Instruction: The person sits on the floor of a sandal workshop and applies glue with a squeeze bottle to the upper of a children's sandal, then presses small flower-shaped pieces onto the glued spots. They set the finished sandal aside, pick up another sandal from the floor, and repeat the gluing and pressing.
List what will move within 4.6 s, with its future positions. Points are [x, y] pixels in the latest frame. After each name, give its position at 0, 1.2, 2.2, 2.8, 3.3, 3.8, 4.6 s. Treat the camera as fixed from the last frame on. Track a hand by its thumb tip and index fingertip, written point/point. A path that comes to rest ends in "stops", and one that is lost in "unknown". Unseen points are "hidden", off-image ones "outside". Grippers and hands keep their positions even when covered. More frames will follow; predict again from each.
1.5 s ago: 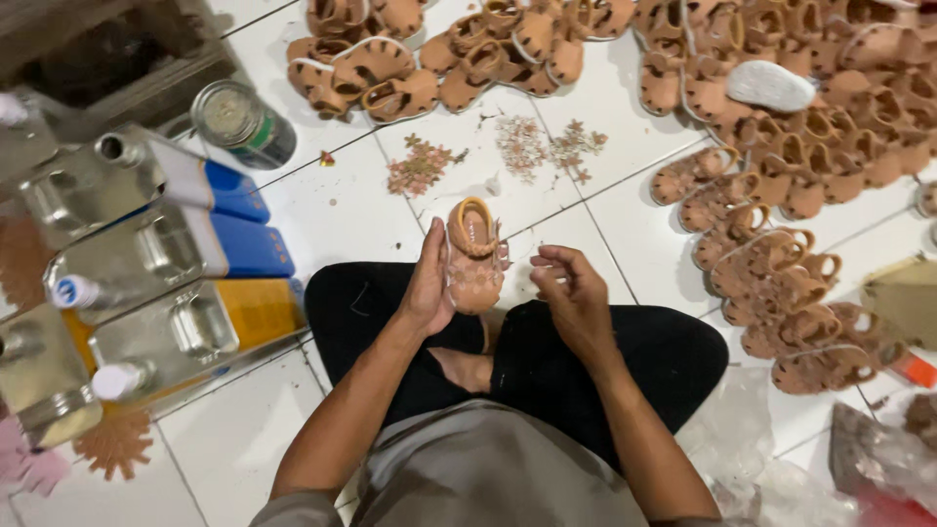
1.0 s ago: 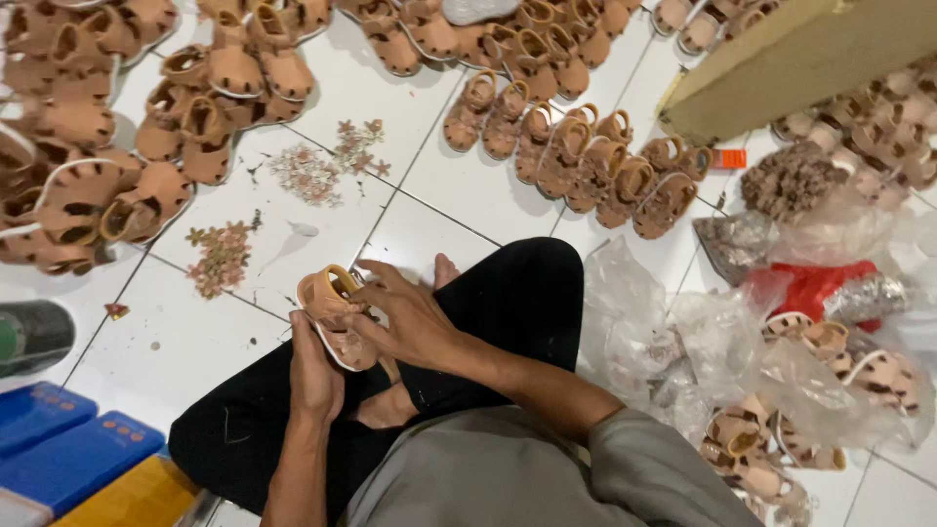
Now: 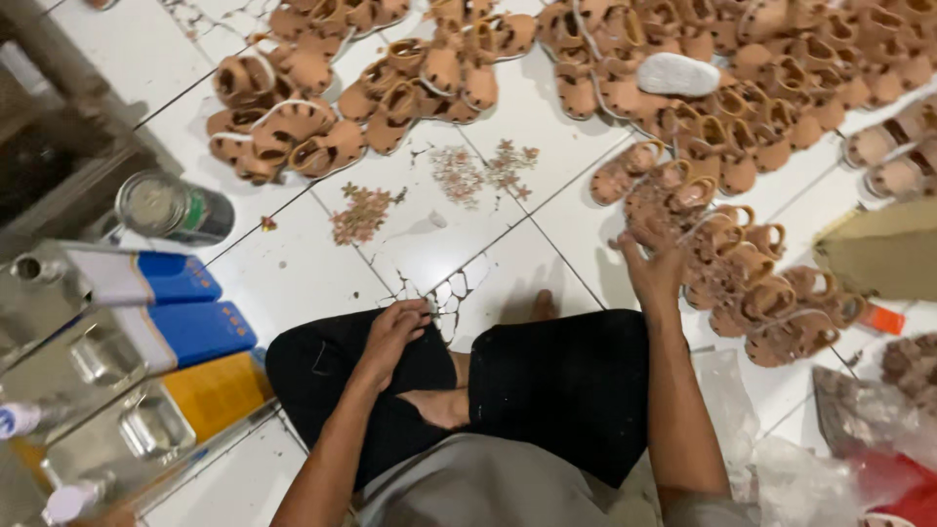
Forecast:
tan children's sandal: hidden [328, 33] [328, 33] [311, 10] outside [315, 261] [245, 249]
tan children's sandal: hidden hidden hidden hidden outside [324, 206] [234, 212]
tan children's sandal: hidden hidden hidden outside outside [278, 249] [282, 270]
left hand: [415, 309]/[425, 301] [334, 167]/[307, 137] [334, 5]/outside outside outside [293, 242]/[281, 229] [253, 256]/[220, 237]
right hand: [625, 235]/[634, 223] [510, 285]/[524, 297] [479, 228]/[488, 239] [485, 244]/[491, 251] [474, 222]/[485, 233] [479, 218]/[488, 231] [502, 275]/[510, 280]

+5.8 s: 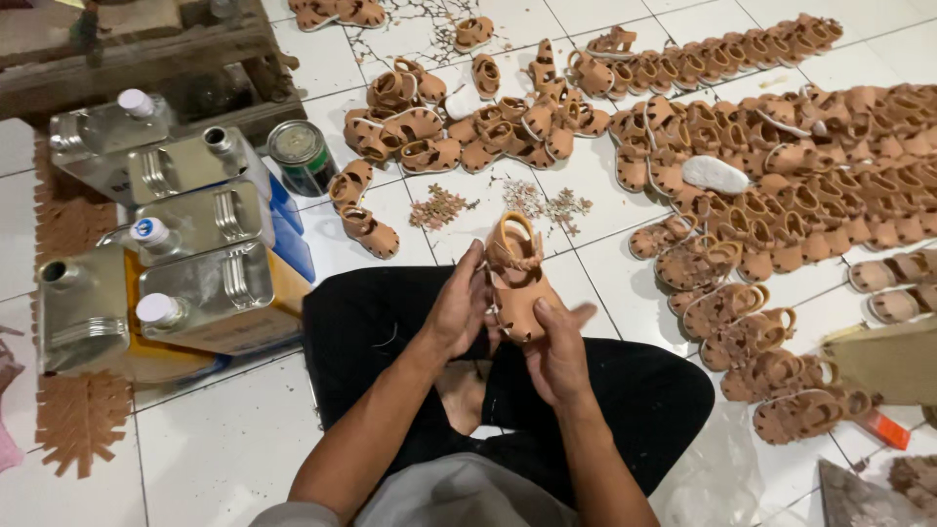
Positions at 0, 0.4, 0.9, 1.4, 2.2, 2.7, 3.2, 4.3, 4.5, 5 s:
tan children's sandal: [517, 278] [517, 310] [473, 314] [436, 236] [490, 217] [489, 214] [494, 219] [498, 222] stops
small white glue squeeze bottle: [497, 230] [497, 230] [497, 230] [499, 236] [599, 276] [569, 266] [562, 261] stops
left hand: [472, 247]/[501, 242] [479, 276]/[521, 286] [451, 275]/[497, 296] [412, 214]/[459, 217] [459, 196]/[507, 201] [454, 200]/[500, 203] [460, 205]/[504, 211] [464, 207]/[503, 212] [465, 209]/[505, 214] [468, 212]/[507, 219]
right hand: [539, 304]/[516, 281] [525, 334]/[542, 302] [519, 297]/[537, 271] [482, 221]/[496, 219] [592, 269]/[595, 258] [560, 258]/[569, 239] [552, 253]/[562, 234] [550, 256]/[559, 236] stops

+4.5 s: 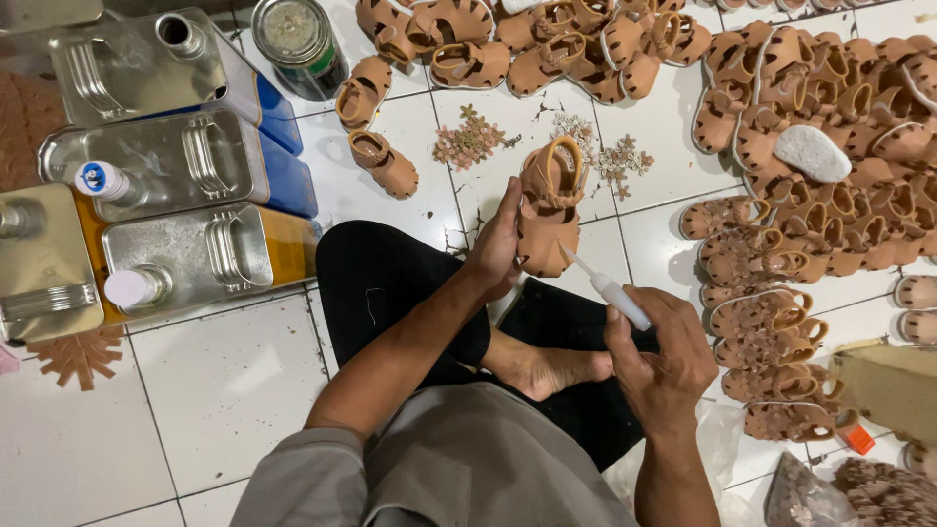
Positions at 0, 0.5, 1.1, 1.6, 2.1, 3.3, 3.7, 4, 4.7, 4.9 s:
tan children's sandal: [549, 209] [551, 212] [547, 214] [550, 216] [546, 215] [448, 209] [462, 209] [464, 210] [426, 198] [417, 190]
small white glue squeeze bottle: [621, 300] [621, 304] [624, 310] [626, 311] [623, 309] [537, 181] [535, 172] stops
left hand: [511, 184]/[558, 189] [514, 187]/[559, 195] [511, 189]/[560, 205] [515, 189]/[571, 204] [511, 189]/[559, 201] [417, 184]/[459, 191] [431, 182]/[473, 191] [435, 184]/[476, 194] [391, 176]/[433, 175] [381, 170]/[428, 172]
right hand: [614, 307]/[634, 292] [613, 307]/[634, 295] [618, 313]/[638, 299] [618, 313]/[639, 299] [616, 315]/[638, 298] [534, 173]/[548, 169] [566, 180]/[584, 170] [585, 179]/[583, 180] [485, 187]/[492, 176] [453, 152]/[465, 139]

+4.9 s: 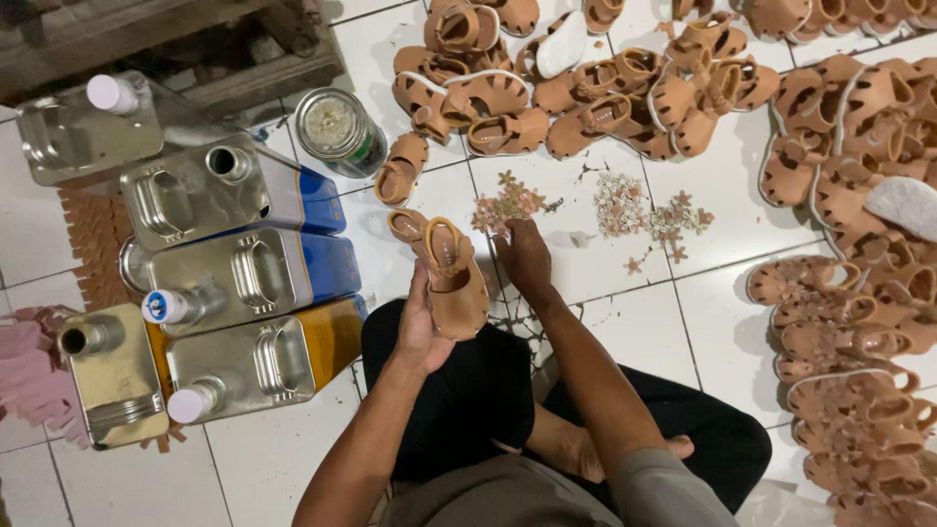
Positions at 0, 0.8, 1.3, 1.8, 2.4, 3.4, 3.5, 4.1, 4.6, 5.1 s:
tan children's sandal: [454, 280] [453, 271] [486, 276] [509, 290] [564, 315] [570, 334] [572, 337] [569, 334] [575, 347] [593, 365]
small pink flower piece: hidden hidden [530, 259] [564, 304] [578, 375] [574, 369] [575, 369] [576, 370] [576, 374] [594, 401]
left hand: [418, 263]/[465, 258] [416, 260]/[461, 253] [448, 263]/[497, 260] [467, 276]/[525, 278] [522, 293]/[582, 302] [530, 307]/[585, 311] [530, 314]/[588, 317] [530, 311]/[582, 312] [543, 315]/[598, 336] [569, 319]/[609, 341]
right hand: [492, 228]/[503, 213] [496, 228]/[498, 227] [528, 261]/[532, 259] [576, 313]/[570, 303] [584, 385]/[585, 379] [590, 380]/[590, 381] [591, 381]/[591, 382] [591, 379]/[589, 381] [605, 379]/[601, 402] [609, 421]/[610, 382]

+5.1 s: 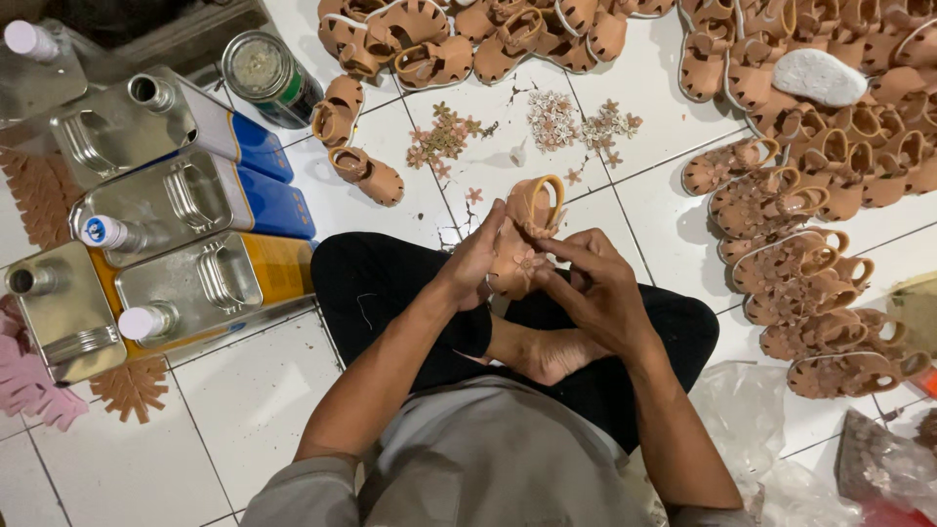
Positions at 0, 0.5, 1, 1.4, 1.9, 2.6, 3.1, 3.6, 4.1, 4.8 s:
tan children's sandal: [524, 237] [532, 264] [532, 266] [534, 253] [534, 251] [530, 251] [513, 212] [502, 211] [502, 211] [481, 229]
small pink flower piece: [524, 261] [533, 283] [529, 289] [530, 275] [528, 272] [526, 268] [514, 252] [501, 233] [500, 232] [477, 245]
left hand: [500, 202]/[544, 224] [516, 222]/[549, 244] [524, 220]/[551, 244] [522, 211]/[551, 238] [521, 214]/[543, 232] [520, 211]/[548, 238] [485, 199]/[508, 191] [472, 189]/[518, 201] [473, 193]/[516, 197] [451, 203]/[498, 211]
right hand: [540, 277]/[536, 239] [528, 293]/[524, 290] [536, 299]/[530, 294] [534, 285]/[526, 282] [534, 274]/[528, 279] [532, 275]/[524, 278] [517, 245]/[537, 219] [506, 246]/[525, 219] [509, 257]/[519, 225] [546, 223]/[553, 203]

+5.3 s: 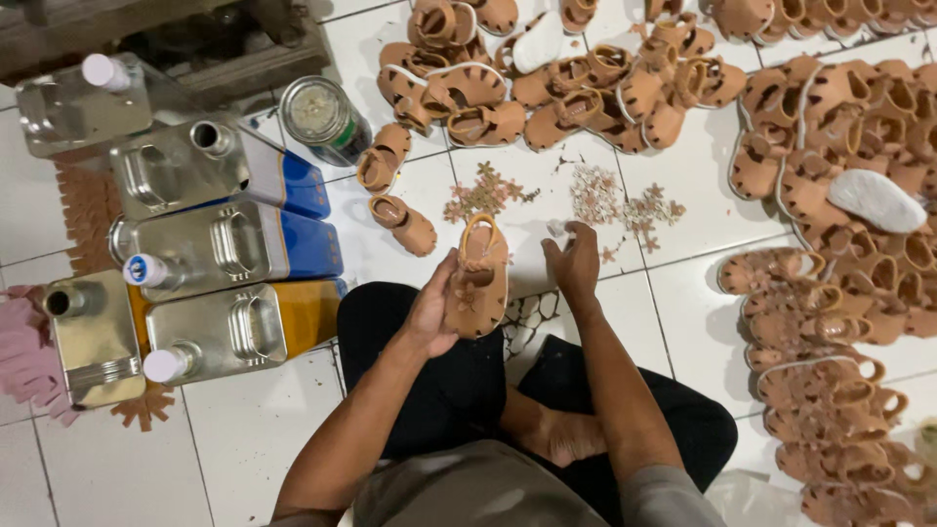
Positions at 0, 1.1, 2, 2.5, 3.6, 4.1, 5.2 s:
tan children's sandal: [477, 278] [533, 315] [540, 321] [533, 321] [544, 329] stops
small white glue squeeze bottle: [558, 231] [638, 369] [611, 383] [606, 378] [629, 393] stops
small pink flower piece: [467, 293] [514, 330] [521, 333] [515, 334] [523, 339] stops
left hand: [450, 255]/[491, 260] [513, 291]/[550, 298] [521, 303]/[558, 310] [516, 303]/[548, 307] [530, 308]/[561, 319] stops
right hand: [541, 230]/[568, 213] [643, 377]/[657, 360] [618, 384]/[630, 377] [610, 381]/[623, 376] [633, 393]/[649, 390] stops

